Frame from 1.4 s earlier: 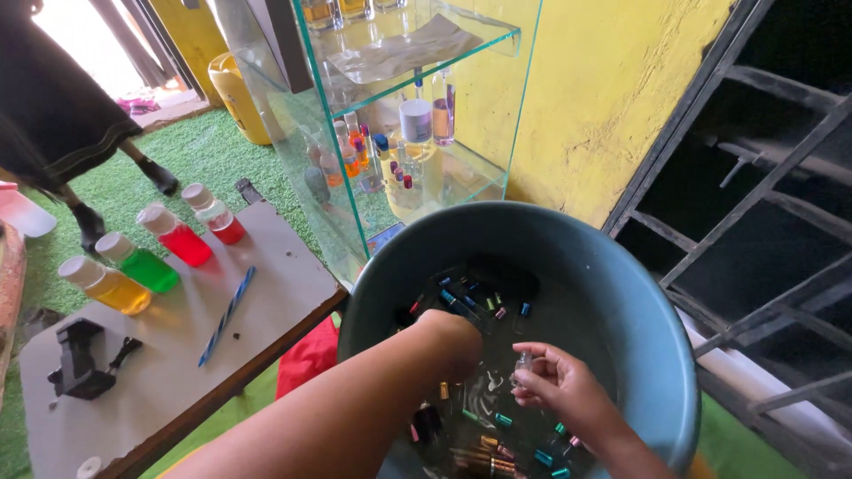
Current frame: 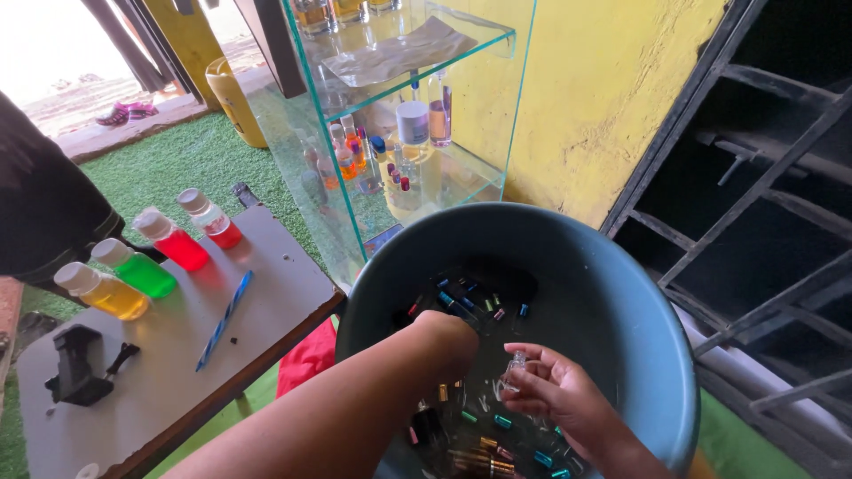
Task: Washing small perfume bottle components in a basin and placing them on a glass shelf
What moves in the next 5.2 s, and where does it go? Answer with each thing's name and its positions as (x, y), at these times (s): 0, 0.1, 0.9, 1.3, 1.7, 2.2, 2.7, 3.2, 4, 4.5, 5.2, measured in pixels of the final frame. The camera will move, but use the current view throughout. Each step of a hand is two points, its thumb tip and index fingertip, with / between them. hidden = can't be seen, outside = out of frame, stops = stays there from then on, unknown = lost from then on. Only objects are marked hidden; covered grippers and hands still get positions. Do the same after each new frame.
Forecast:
small clear glass perfume bottle: (514, 371) (512, 372) (511, 374) (510, 375) (511, 377) (510, 376) (509, 376) (510, 376) (509, 377) (510, 377) (512, 312)
left hand: (454, 381)/(457, 364) (453, 383)/(457, 365) (458, 379)/(459, 361) (460, 373)/(462, 360) (460, 375)/(459, 369) (455, 378)/(459, 361) (465, 377)/(456, 372) (460, 374)/(456, 370) (462, 373)/(457, 366) (458, 372)/(456, 366) (469, 373)/(469, 364)
right hand: (514, 369)/(506, 349) (512, 370)/(503, 350) (511, 372)/(502, 354) (510, 376)/(503, 353) (509, 377)/(502, 356) (509, 378)/(502, 356) (509, 377)/(502, 355) (511, 376)/(502, 355) (507, 376)/(500, 356) (510, 376)/(501, 355) (517, 322)/(498, 317)

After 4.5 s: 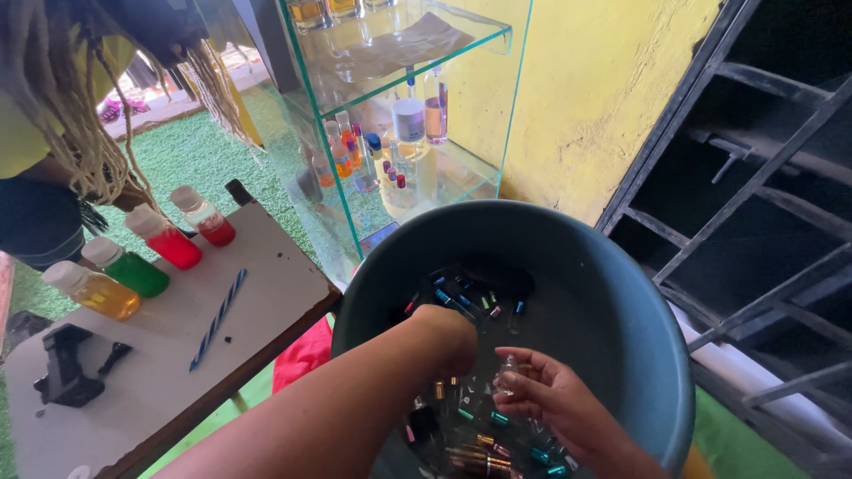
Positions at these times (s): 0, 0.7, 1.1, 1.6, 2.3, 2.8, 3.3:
small clear glass perfume bottle: (507, 374) (509, 309) (508, 359) (504, 353) (496, 344) (497, 360) (497, 371)
left hand: (455, 370)/(452, 363) (466, 371)/(466, 361) (498, 361)/(494, 359) (479, 362)/(478, 348) (499, 322)/(506, 343) (501, 368)/(501, 368) (494, 362)/(493, 362)
right hand: (507, 373)/(498, 352) (514, 319)/(495, 315) (507, 365)/(504, 350) (567, 310)/(560, 310) (506, 298)/(487, 313) (502, 357)/(526, 351) (503, 329)/(506, 347)

